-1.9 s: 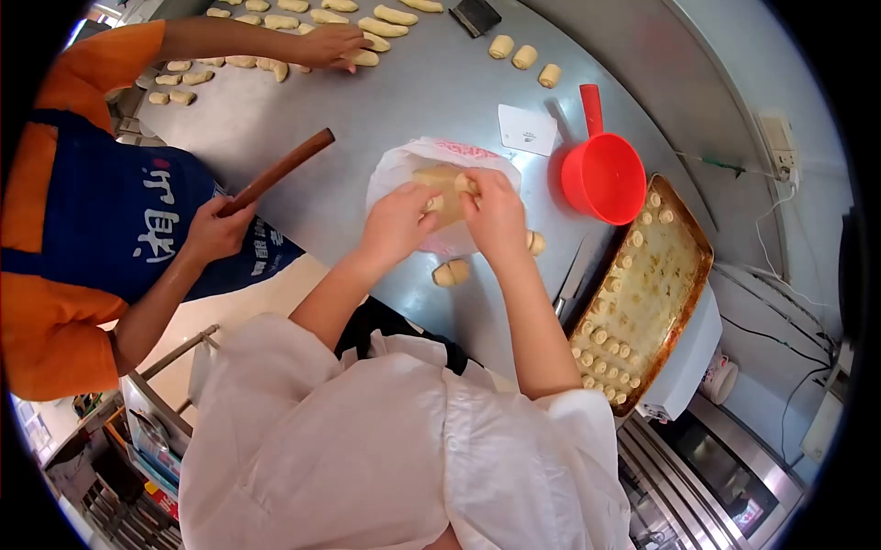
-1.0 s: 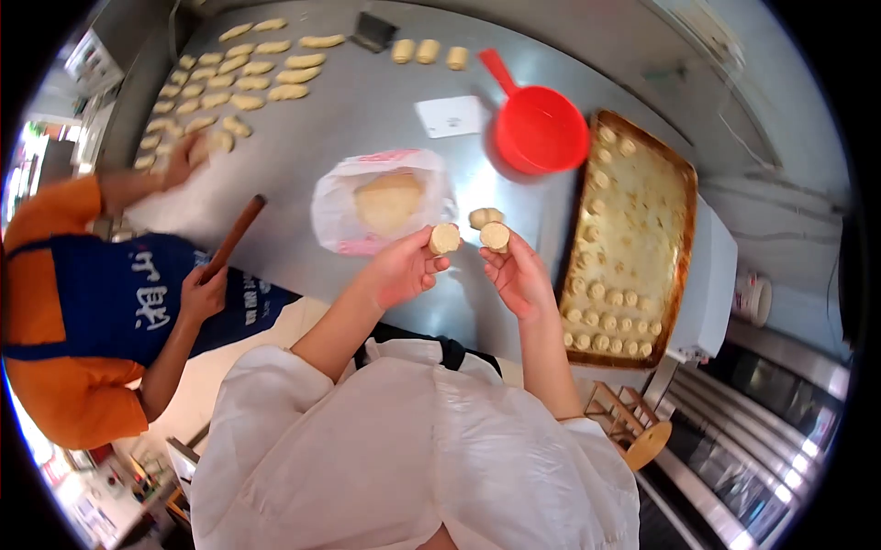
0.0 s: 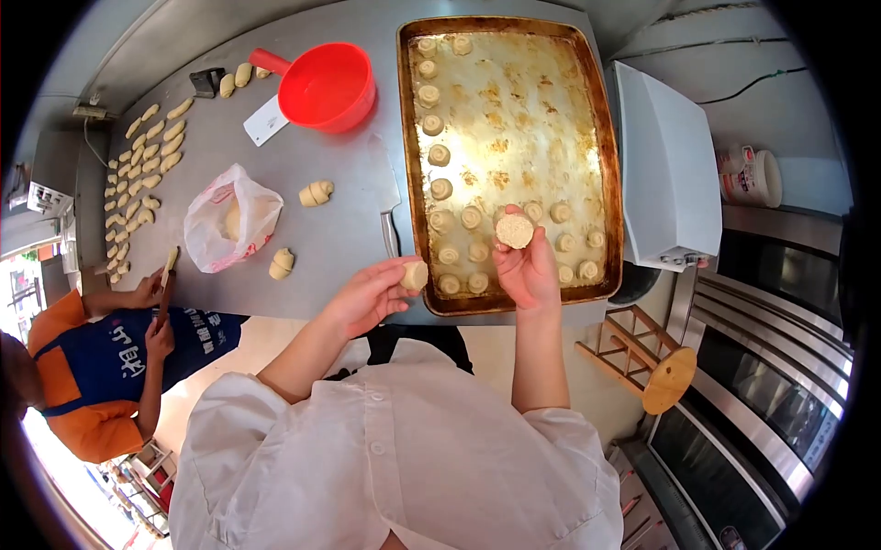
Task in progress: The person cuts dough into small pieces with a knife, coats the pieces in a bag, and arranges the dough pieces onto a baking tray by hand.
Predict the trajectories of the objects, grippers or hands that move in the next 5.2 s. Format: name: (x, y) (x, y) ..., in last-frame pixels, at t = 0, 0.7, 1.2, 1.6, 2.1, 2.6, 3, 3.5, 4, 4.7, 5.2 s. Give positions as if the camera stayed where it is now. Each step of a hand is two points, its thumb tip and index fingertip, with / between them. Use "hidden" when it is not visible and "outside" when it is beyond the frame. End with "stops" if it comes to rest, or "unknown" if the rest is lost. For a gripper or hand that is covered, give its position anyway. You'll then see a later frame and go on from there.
small spiral dough piece: (414, 276) (516, 217) (548, 200) (569, 189) (590, 178) stops
small spiral dough piece: (513, 231) (601, 226) (593, 206) stops
half of a scored dough roll: (278, 271) (278, 271) (278, 271) (278, 271) (278, 271) (275, 273) (270, 283) (226, 267) (212, 263) (210, 258) (220, 271)
half of a scored dough roll: (284, 257) (284, 257) (284, 257) (284, 257) (284, 257) (274, 272) (266, 286) (221, 269) (314, 91) (276, 104) (197, 257)
left hand: (401, 268)/(418, 260) (517, 214)/(522, 206) (596, 187)/(607, 174) (592, 189)/(609, 163) (387, 267)/(387, 237) (281, 279)/(262, 262) (271, 292)/(262, 277) (221, 279)/(224, 255) (207, 271)/(211, 251) (201, 265)/(213, 243) (216, 276)/(226, 259)
right hand: (538, 224)/(508, 208) (600, 230)/(613, 218) (590, 209)/(608, 195) (592, 222)/(613, 209) (445, 231)/(451, 210) (275, 269)/(260, 261) (269, 292)/(263, 281) (222, 280)/(218, 251) (314, 92)/(312, 78) (279, 106)/(288, 90) (215, 258)/(205, 245)

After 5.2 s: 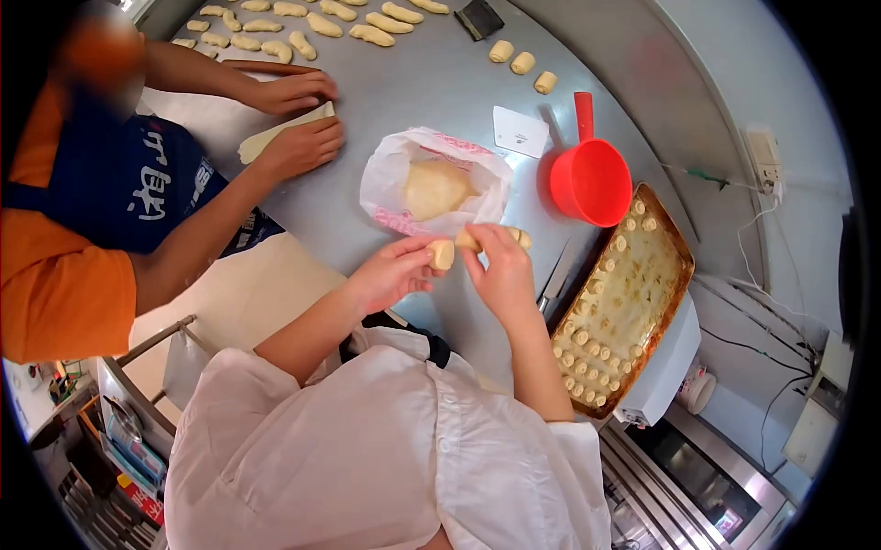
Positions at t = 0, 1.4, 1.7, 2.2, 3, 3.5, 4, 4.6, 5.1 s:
half of a scored dough roll: (440, 254) (554, 297) (601, 325) (604, 323) stops
half of a scored dough roll: (468, 239) (577, 317) (622, 348) (621, 333) stops
half of a scored dough roll: (510, 236) (510, 236) (510, 236) (510, 236) (510, 236) (511, 238) (510, 247) (506, 240) (494, 297)
half of a scored dough roll: (523, 239) (523, 239) (523, 239) (523, 239) (523, 239) (519, 243) (520, 253) (519, 246) (509, 308)
left hand: (428, 252)/(443, 240) (546, 293)/(552, 284) (591, 328)/(601, 317) (598, 319)/(604, 315) (581, 314)/(598, 299) (514, 250)/(527, 235) (499, 263)/(515, 242) (512, 249)/(522, 235) (499, 311)/(512, 288)
right hand: (469, 249)/(472, 228) (580, 321)/(572, 307) (612, 346)/(621, 341) (609, 333)/(619, 326) (610, 331)/(629, 322) (524, 255)/(528, 233) (520, 271)/(544, 250) (521, 252)/(530, 238) (503, 318)/(513, 297)

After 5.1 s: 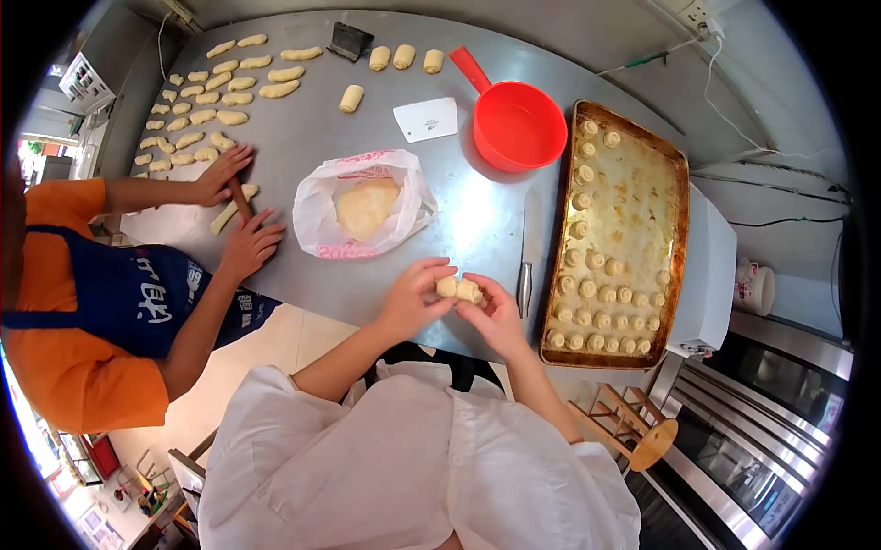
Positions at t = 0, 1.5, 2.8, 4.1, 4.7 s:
half of a scored dough roll: (447, 287) (387, 246) hidden (635, 271) (634, 272)
half of a scored dough roll: (469, 291) (525, 110) hidden (656, 293) (649, 275)
left hand: (451, 299)/(453, 271) (374, 251)/(382, 227) (349, 200)/(353, 189) (641, 282)/(644, 268) (637, 280)/(642, 267)
right hand: (460, 305)/(465, 279) (527, 109)/(532, 98) (372, 186)/(370, 178) (656, 297)/(658, 289) (646, 282)/(657, 271)

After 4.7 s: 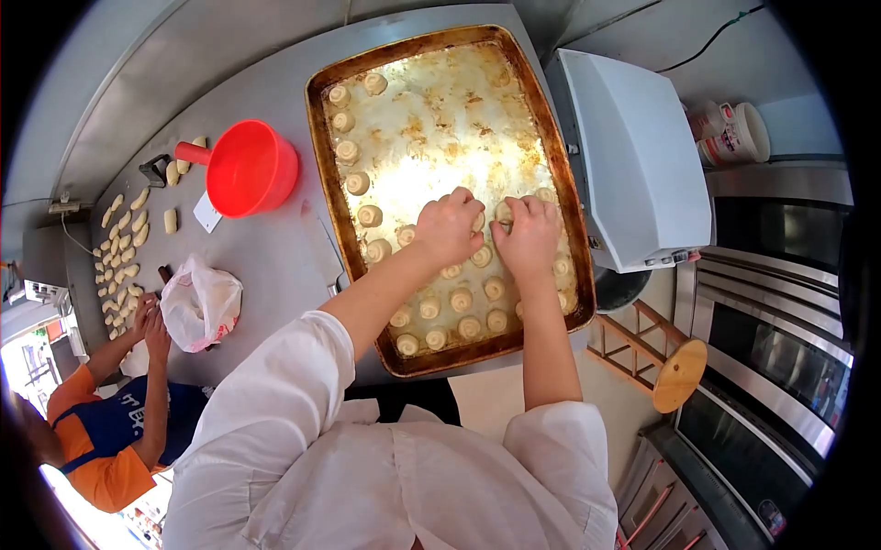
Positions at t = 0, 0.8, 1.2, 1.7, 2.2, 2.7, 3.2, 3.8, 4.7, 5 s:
white plastic dough scraper: (207, 212) (207, 212) (207, 212) (207, 212) (209, 205) (208, 209) (204, 151) (280, 250) (212, 167) (196, 152)
short rolled dough log: (196, 151) (196, 151) (196, 151) (196, 151) (196, 151) (196, 151) (196, 140) (259, 290) hidden hidden
left hand: (479, 232)/(480, 210) (415, 288)/(421, 265) (287, 396)/(281, 385) (153, 323)/(148, 314) (195, 209)/(186, 192) (189, 210)/(198, 204) (191, 143)/(185, 134) (248, 299)/(239, 269) (166, 190)/(159, 176) (182, 158)/(177, 147)
right hand: (501, 224)/(509, 201) (492, 234)/(510, 205) (309, 338)/(302, 310) (303, 345)/(292, 315) (275, 336)/(275, 315) (198, 209)/(210, 204) (191, 155)/(200, 155) (269, 268)/(278, 251) (202, 167)/(213, 167) (184, 158)/(195, 156)

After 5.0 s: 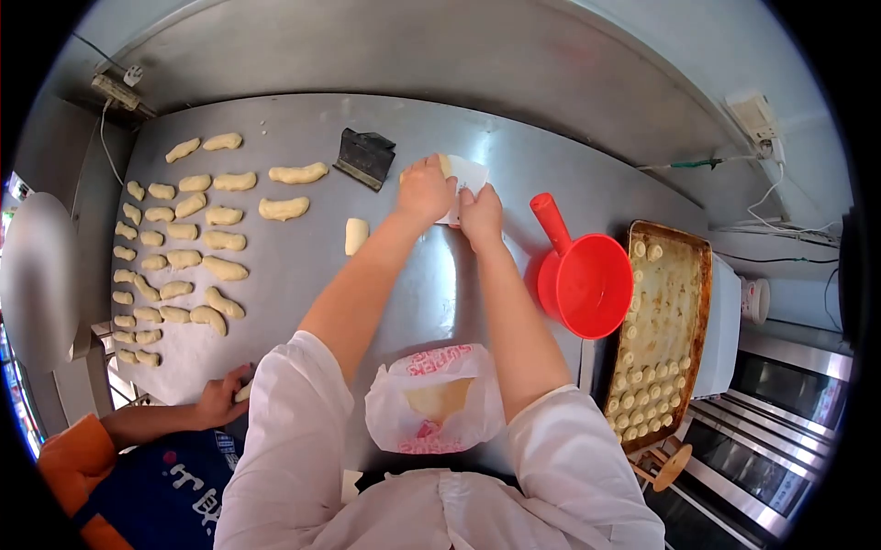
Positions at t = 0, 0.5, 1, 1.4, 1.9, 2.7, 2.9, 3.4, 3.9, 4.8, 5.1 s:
white plastic dough scraper: (464, 183) (593, 336) (605, 421) (539, 352) (448, 201) (551, 378) (577, 342) stops
steel kitchen knife: (588, 368) (588, 368) (588, 368) (588, 368) (588, 368) (588, 368) (588, 368) (577, 403) (503, 440) (495, 431) (490, 424)
short rolled dough log: (443, 166) (476, 364) (550, 377) hidden hidden (535, 374) stops
short rolled dough log: (407, 175) (407, 175) (407, 175) (407, 175) (412, 185) (450, 446) (478, 457) (501, 432) (490, 436) stops
left hand: (453, 182)/(436, 154) (477, 371)/(480, 349) (547, 398)/(563, 379) (463, 372)/(445, 338) (419, 201)/(395, 174) (447, 449)/(461, 431) (483, 470)/(482, 450) (503, 445)/(505, 426) (487, 450)/(483, 435) stops
right hand: (462, 187)/(467, 190) (604, 361)/(612, 346) (619, 435)/(624, 420) (562, 382)/(557, 369) (457, 198)/(462, 202) (570, 391)/(561, 379) (590, 381)/(588, 369) (582, 447)/(594, 424) (516, 493)/(521, 482) (508, 478)/(512, 472) (506, 474)/(510, 466)

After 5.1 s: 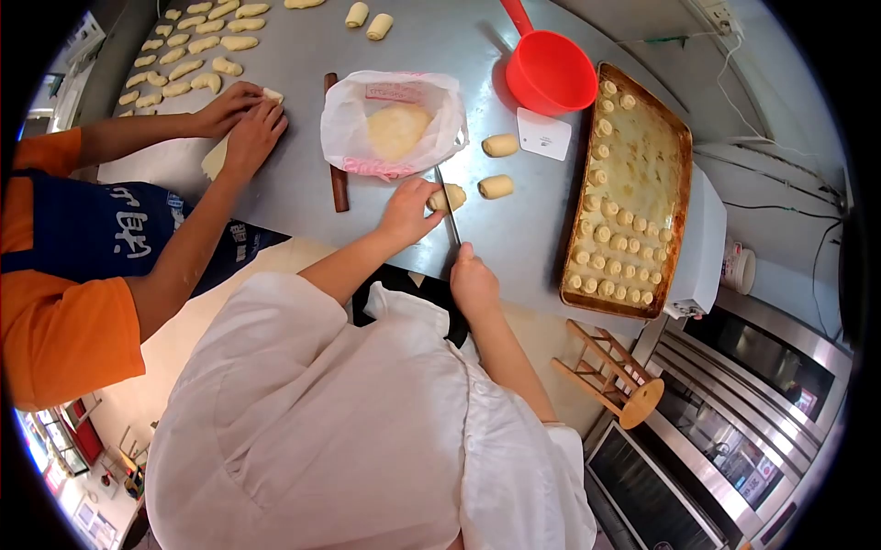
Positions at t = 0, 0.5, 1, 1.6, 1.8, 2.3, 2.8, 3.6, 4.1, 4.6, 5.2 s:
steel kitchen knife: (449, 214) (507, 212) (508, 212) (498, 214) (499, 217) (509, 152) (502, 155) (534, 136) (544, 151) (544, 151) hidden
short rolled dough log: (500, 144) (500, 144) (500, 144) (500, 144) (500, 144) (504, 144) (501, 145) (500, 146) (499, 153) (506, 185) (451, 137)
left hand: (441, 212)/(439, 191) (454, 208)/(451, 177) (495, 200)/(491, 177) (494, 197)/(491, 179) (493, 198)/(488, 178) (503, 158)/(498, 130) (500, 157)/(496, 135) (501, 160)/(493, 131) (498, 160)/(496, 143) (501, 194)/(497, 166) (409, 166)/(399, 150)
right hand: (461, 263)/(466, 255) (508, 259)/(517, 246) (523, 253)/(530, 243) (513, 254)/(517, 249) (514, 252)/(519, 247) (527, 190)/(534, 186) (521, 194)/(526, 191) (544, 169)/(553, 141) (511, 161)/(509, 145) (518, 189)/(523, 165) (495, 108)/(499, 90)

